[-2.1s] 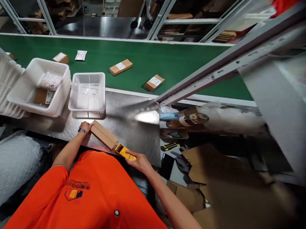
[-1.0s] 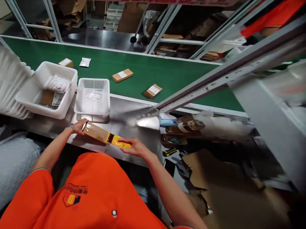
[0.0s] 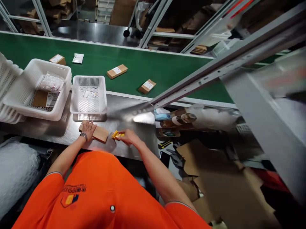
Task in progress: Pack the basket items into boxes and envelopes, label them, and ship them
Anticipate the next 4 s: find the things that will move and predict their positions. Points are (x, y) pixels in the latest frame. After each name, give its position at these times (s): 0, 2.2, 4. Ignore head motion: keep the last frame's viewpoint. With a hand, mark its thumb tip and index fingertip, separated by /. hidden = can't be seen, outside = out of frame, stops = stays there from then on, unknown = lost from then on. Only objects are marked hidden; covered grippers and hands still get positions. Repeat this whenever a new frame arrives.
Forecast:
long brown cardboard box: (96, 132) (113, 134) (111, 138)
yellow tape dispenser: (118, 135) (142, 124) (142, 124)
white shipping label: (89, 94) (89, 120) (125, 140)
left hand: (95, 137)/(96, 124) (83, 119)/(85, 116) (129, 149)/(124, 145)
right hand: (116, 139)/(116, 135) (124, 131)/(123, 128) (134, 156)/(129, 154)

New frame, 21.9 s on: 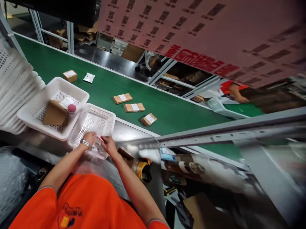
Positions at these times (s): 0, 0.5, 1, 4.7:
small brown folding box: (125, 157) (125, 157) (125, 157) (116, 164)
small item in clear plastic bag: (98, 140) (101, 147) (115, 158) (115, 160)
right hand: (101, 142)/(99, 139) (101, 144)/(102, 144) (109, 156)/(111, 162) (114, 166)/(111, 163)

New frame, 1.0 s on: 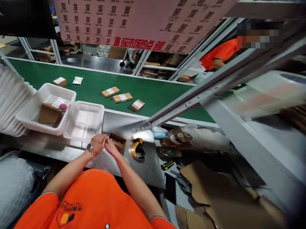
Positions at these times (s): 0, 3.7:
small brown folding box: (117, 142) (112, 150)
small item in clear plastic bag: (105, 140) (110, 146)
left hand: (104, 138)/(107, 137) (108, 147)/(107, 139)
right hand: (100, 138)/(103, 144) (111, 151)/(108, 150)

